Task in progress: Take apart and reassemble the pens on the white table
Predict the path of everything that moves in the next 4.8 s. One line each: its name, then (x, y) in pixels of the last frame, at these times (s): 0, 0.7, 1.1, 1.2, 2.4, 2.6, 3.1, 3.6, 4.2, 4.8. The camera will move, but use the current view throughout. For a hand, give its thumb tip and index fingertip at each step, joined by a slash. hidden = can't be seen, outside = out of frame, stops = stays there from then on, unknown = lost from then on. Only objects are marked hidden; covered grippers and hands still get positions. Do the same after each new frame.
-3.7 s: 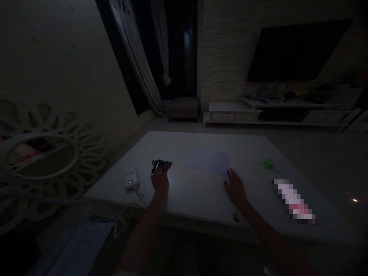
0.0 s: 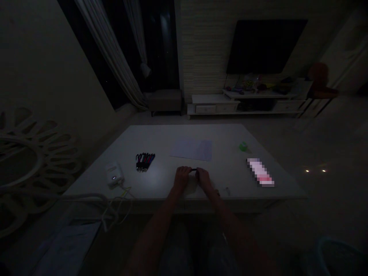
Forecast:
black pen grip section: (194, 169) (194, 169) (195, 169) (195, 169) (196, 169) (195, 169) (196, 169) (201, 168) stops
right hand: (198, 167)/(195, 174) (195, 167)/(196, 171) (195, 167)/(196, 171) (195, 167)/(196, 171) (196, 167)/(198, 170) (197, 166)/(198, 171) (196, 167)/(198, 168) (205, 168)/(205, 166) (204, 166)/(204, 165) (213, 170)/(211, 169)

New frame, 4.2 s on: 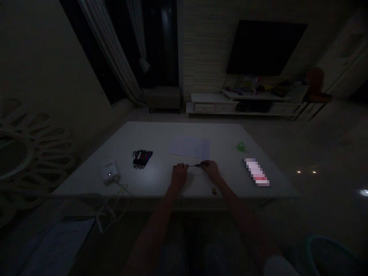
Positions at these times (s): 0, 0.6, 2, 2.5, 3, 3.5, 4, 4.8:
thin pen refill: (191, 166) (198, 169) stops
left hand: (185, 171)/(188, 168) (189, 172)/(191, 171) (191, 173)/(193, 171) (190, 173)/(191, 168) (146, 167)/(143, 167) (150, 166)/(150, 166) (194, 172)/(194, 172) (191, 169)/(192, 170)
right hand: (202, 165)/(201, 163) (211, 169)/(209, 168) (196, 176)/(194, 172) (198, 173)/(197, 173) (198, 174)/(197, 170) (198, 173)/(197, 172) (204, 169)/(203, 167) (206, 168)/(204, 167)

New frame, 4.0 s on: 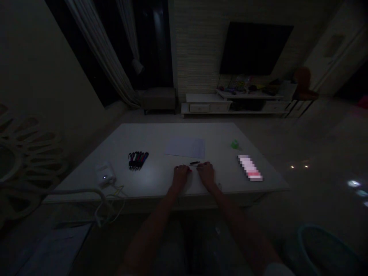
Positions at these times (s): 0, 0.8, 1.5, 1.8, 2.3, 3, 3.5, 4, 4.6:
thin pen refill: (194, 166) (195, 168) (191, 166) (189, 166) (189, 165) (189, 165) (189, 164) (185, 162) (191, 164)
right hand: (199, 168)/(199, 167) (201, 167)/(200, 167) (193, 170)/(192, 165) (205, 171)/(204, 167) (205, 175)/(204, 173) (197, 164)/(198, 162) (196, 161)/(196, 161) (194, 160)/(193, 158) (244, 170)/(244, 169)

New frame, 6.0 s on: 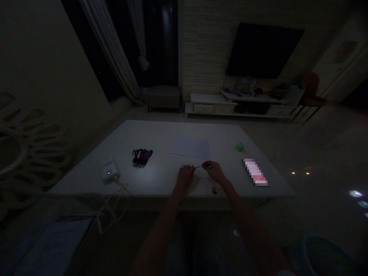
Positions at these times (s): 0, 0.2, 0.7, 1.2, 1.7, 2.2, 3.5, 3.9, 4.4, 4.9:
red pen: hidden hidden hidden (185, 169) hidden hidden (196, 169) stops
black pen grip section: (207, 166) (206, 166) (206, 166) (207, 165) (208, 165) (210, 163) (199, 168) stops
thin pen refill: (198, 167) (197, 167) (196, 168) (184, 161) (197, 164) (197, 166) hidden hidden hidden hidden
left hand: (193, 171)/(193, 170) (193, 171)/(194, 170) (194, 172)/(194, 171) (181, 165)/(185, 166) (190, 169)/(192, 169) (192, 170)/(193, 170) (196, 172)/(195, 171) stops
right hand: (203, 166)/(202, 167) (202, 166)/(200, 167) (199, 167)/(198, 168) (191, 169)/(191, 169) (205, 166)/(204, 165) (213, 164)/(212, 164) (201, 165)/(203, 175) stops

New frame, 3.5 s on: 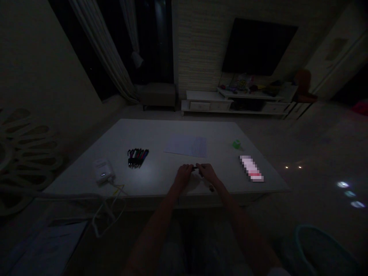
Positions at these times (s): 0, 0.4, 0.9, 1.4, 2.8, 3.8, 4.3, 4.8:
red pen: (193, 168) (192, 168) (192, 168) (193, 168) (192, 169) (232, 165) (223, 158) (217, 148)
black pen grip section: (196, 167) (196, 167) (197, 168) (197, 168) (196, 168) (226, 173) (212, 165) (210, 155)
white sheet of paper: (186, 146) (186, 146) (186, 146) (186, 146) (186, 146) (187, 149) (187, 157) (185, 153)
left hand: (193, 171)/(193, 169) (193, 171)/(192, 170) (193, 171)/(193, 170) (193, 171)/(192, 170) (193, 172)/(193, 170) (180, 163)/(179, 157) (181, 173)/(182, 167) (181, 173)/(183, 167)

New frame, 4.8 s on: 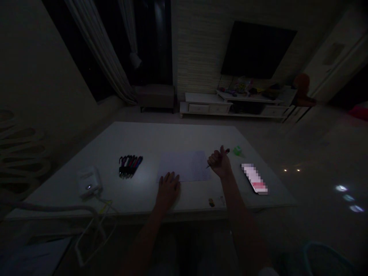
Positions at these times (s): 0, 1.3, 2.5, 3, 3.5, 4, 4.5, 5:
black pen grip section: (210, 165) hidden hidden hidden hidden hidden (223, 161) (223, 161)
red pen: hidden hidden hidden hidden hidden (139, 159) (183, 173) (184, 182)
left hand: (178, 184)/(180, 177) (179, 185)/(180, 177) (176, 182)/(177, 174) (146, 172)/(146, 168) (130, 175)/(128, 174) (140, 167)/(141, 171) (177, 182)/(174, 174) (181, 186)/(182, 184)

